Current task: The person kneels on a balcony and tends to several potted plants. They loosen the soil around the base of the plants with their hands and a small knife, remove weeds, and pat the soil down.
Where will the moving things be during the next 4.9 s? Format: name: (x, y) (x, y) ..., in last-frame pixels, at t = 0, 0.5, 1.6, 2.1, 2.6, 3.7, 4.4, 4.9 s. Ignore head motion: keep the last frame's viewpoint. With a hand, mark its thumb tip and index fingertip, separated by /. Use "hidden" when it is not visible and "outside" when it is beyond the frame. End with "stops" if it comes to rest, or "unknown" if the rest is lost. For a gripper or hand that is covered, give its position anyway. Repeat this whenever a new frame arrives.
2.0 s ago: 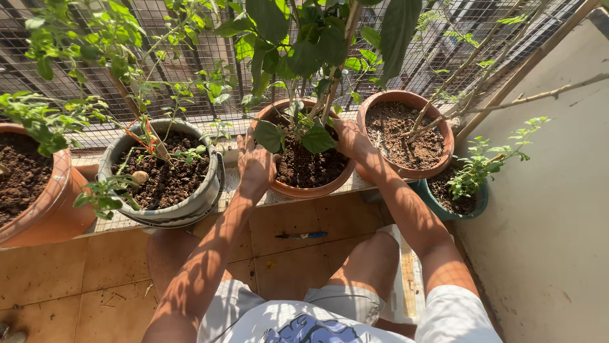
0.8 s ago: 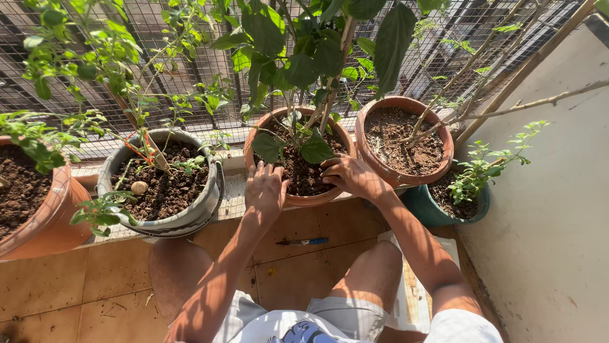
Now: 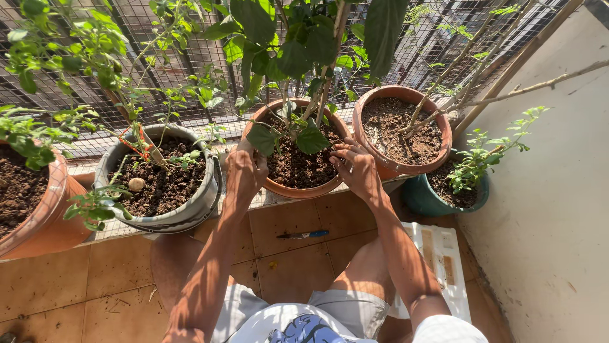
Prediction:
small knife with blue handle: (304, 234) (304, 234) (304, 234) (304, 234) (303, 246) (391, 212) (443, 164) (455, 160)
left hand: (260, 155)/(258, 158) (277, 256)/(268, 238) (288, 239)/(281, 226) (314, 225)/(315, 214) (269, 261)/(274, 249) (288, 265)/(296, 252) (376, 198)/(377, 187) (386, 143)/(380, 149)
right hand: (332, 160)/(332, 152) (300, 171)/(298, 161) (337, 136)/(338, 129) (349, 164)/(351, 147) (312, 252)/(310, 237) (406, 207)/(411, 201) (438, 161)/(446, 164) (450, 161)/(454, 164)

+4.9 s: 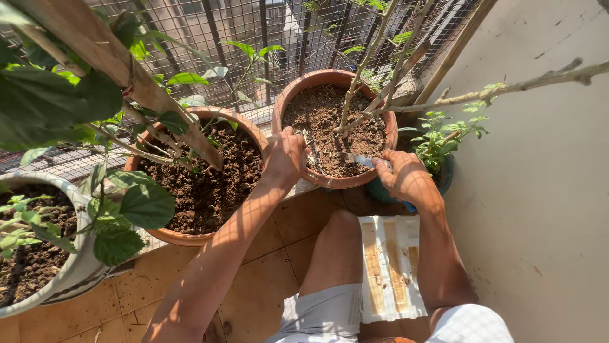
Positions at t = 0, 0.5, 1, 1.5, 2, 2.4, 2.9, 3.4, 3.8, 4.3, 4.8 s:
small knife with blue handle: (378, 164) (368, 167) (356, 159) (355, 159) (362, 173) (368, 169) (370, 165) (365, 170) (362, 161) (330, 166) (342, 152)
left hand: (306, 145)/(302, 151) (303, 171)/(296, 164) (303, 154)/(307, 151) (315, 155)/(311, 144) (309, 146)/(310, 146) (301, 249)/(295, 252) (277, 279)/(281, 273) (303, 200)/(303, 195) (307, 143)/(303, 152) (308, 148)/(301, 157) (315, 158)/(306, 152)
right hand: (377, 161)/(383, 161) (366, 165)/(372, 166) (352, 152)/(358, 154) (350, 150)/(360, 169) (362, 169)/(369, 167) (368, 164)/(374, 173) (372, 163)/(378, 166) (370, 166)/(372, 168) (361, 153)/(371, 160) (326, 167)/(342, 174) (341, 144)/(351, 146)

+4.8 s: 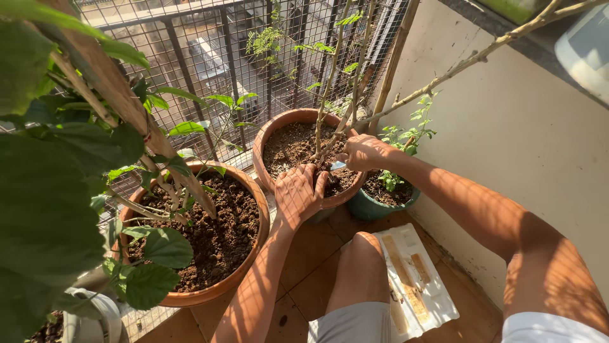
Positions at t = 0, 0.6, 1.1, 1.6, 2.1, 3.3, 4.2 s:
small knife with blue handle: (343, 164) (351, 169) hidden hidden hidden (363, 161) hidden
left hand: (323, 173)/(313, 170) (318, 171)/(315, 169) (312, 169)/(316, 168) (311, 168)/(313, 168) (311, 169)/(312, 169) (315, 165)/(311, 168) (336, 182)/(321, 168)
right hand: (339, 156)/(349, 157) (352, 170)/(358, 164) (345, 184)/(352, 172) (348, 183)/(354, 170) (333, 175)/(339, 169) (360, 157)/(365, 146) (343, 168)/(353, 167)

